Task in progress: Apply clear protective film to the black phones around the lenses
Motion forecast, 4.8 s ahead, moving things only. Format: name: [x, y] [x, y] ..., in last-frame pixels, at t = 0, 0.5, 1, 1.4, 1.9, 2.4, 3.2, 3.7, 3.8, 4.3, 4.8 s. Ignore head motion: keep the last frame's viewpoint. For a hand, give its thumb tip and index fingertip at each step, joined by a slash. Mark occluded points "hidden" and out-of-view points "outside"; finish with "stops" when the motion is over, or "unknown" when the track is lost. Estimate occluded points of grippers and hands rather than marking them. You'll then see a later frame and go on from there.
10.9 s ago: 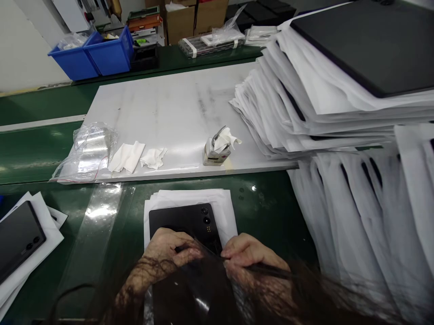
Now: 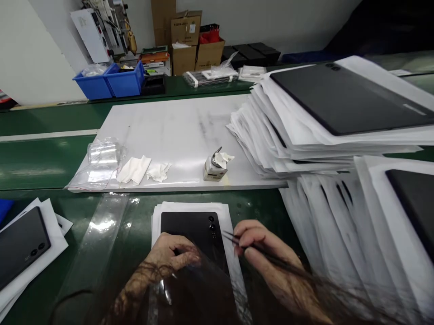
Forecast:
black tweezers: [261, 251] [259, 275] [263, 283] [245, 229] [243, 228] [243, 228] [244, 229] [266, 272] [266, 272] [272, 288] [247, 238]
right hand: [244, 240]/[234, 247] [223, 265]/[224, 273] [226, 267]/[233, 279] [221, 214]/[228, 224] [221, 215]/[229, 225] [220, 215]/[228, 225] [224, 215]/[231, 225] [234, 267]/[242, 281] [233, 267]/[240, 280] [236, 274]/[247, 287] [224, 225]/[231, 235]

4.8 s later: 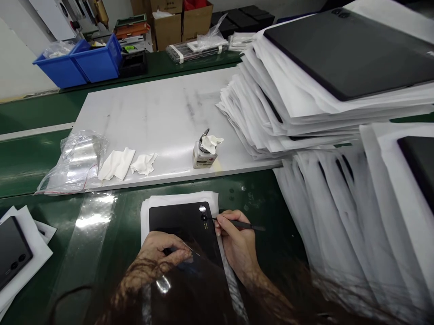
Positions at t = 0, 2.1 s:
black tweezers: [239, 225] [229, 225]
right hand: [215, 214]/[224, 222] [210, 207]/[204, 207]

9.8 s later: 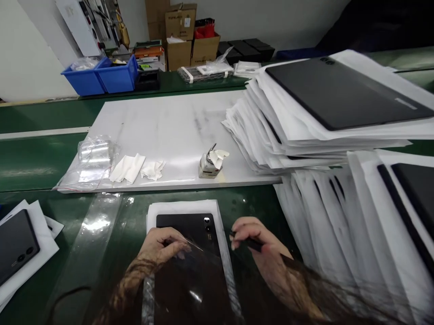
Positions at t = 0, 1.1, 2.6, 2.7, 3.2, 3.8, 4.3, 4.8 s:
black tweezers: [256, 245] [266, 269] [238, 230] [240, 229] [217, 261] [236, 255] [237, 260] [242, 240]
clear protective film sheet: [186, 275] [188, 279] [188, 277] [188, 278] [180, 282] [185, 286] [185, 285] [187, 284]
left hand: [185, 242]/[187, 246] [186, 242]/[188, 246] [189, 244]/[193, 249] [188, 245]/[192, 248] [192, 249]/[197, 238] [194, 250]/[196, 257] stops
right hand: [255, 238]/[228, 242] [229, 262]/[239, 276] [216, 216]/[222, 225] [226, 218]/[226, 224] [201, 254]/[199, 234] [206, 248]/[213, 252] [208, 252]/[214, 258] [221, 226]/[230, 237]

